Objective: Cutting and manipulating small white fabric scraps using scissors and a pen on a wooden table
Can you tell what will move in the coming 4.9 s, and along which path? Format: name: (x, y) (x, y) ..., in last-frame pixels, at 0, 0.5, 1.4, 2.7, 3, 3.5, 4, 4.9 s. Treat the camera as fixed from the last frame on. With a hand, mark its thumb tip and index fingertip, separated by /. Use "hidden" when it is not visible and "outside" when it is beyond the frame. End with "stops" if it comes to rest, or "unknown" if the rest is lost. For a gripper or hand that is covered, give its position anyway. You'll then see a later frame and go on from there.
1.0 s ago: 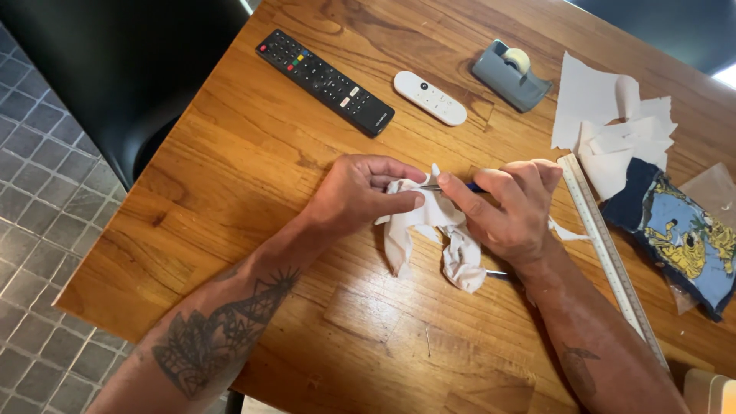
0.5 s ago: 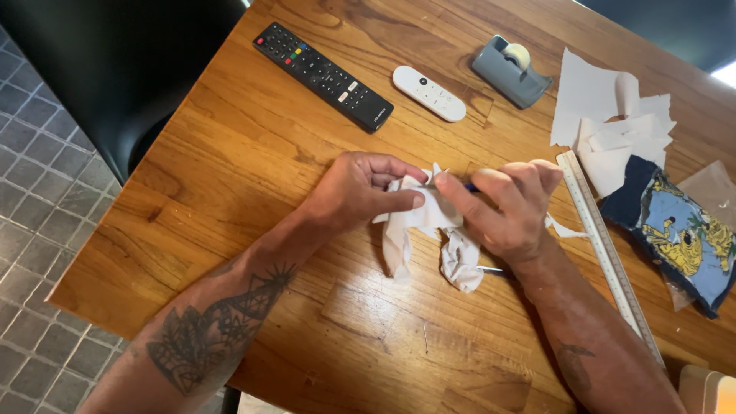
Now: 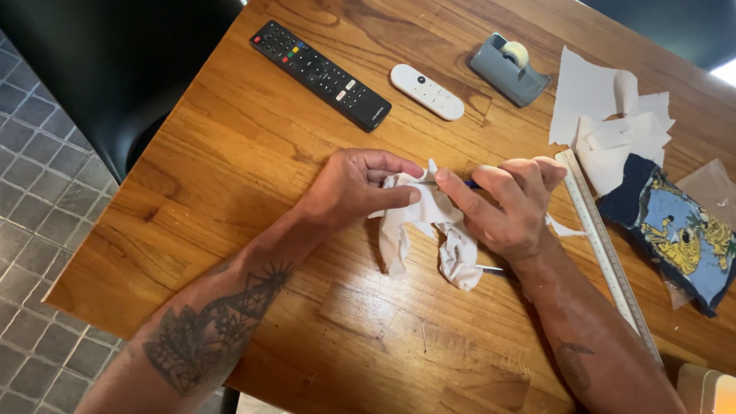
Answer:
crumpled white fabric piece: (428, 214) (427, 215) (428, 217) (411, 185) (419, 190) (427, 187) (431, 190) (413, 152)
small dark blue thread snips: (458, 183) (455, 186) (453, 177) (461, 188) (471, 184) (489, 194) (493, 193) (444, 203)
left hand: (422, 202)/(423, 173) (421, 202)/(422, 175) (422, 206)/(422, 178) (398, 153)/(401, 152) (412, 173)/(412, 163) (428, 193)/(417, 171) (429, 190)/(426, 191) (405, 161)/(396, 169)
right hand: (460, 190)/(437, 176) (461, 191)/(433, 179) (465, 184)/(464, 167) (426, 175)/(423, 180) (428, 170)/(434, 172) (442, 173)/(448, 172) (438, 178)/(460, 157) (453, 183)/(423, 220)

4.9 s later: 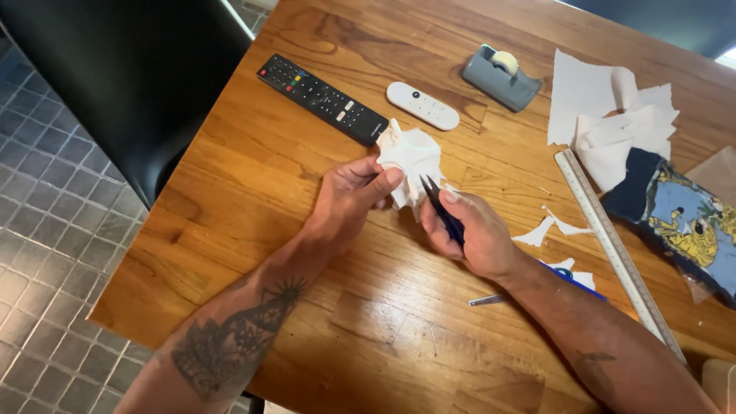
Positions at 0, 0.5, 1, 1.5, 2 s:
crumpled white fabric piece: (409, 163) (415, 166) (413, 166) (413, 164) (429, 174)
small dark blue thread snips: (443, 209) (438, 209) (437, 208) (452, 218) (478, 176)
left hand: (402, 172)/(395, 180) (411, 177)/(400, 186) (414, 179)/(401, 190) (410, 177)/(398, 188) (421, 191)/(413, 192)
right hand: (449, 190)/(424, 226) (439, 191)/(430, 235) (436, 189)/(428, 235) (444, 187)/(434, 232) (445, 175)/(453, 178)

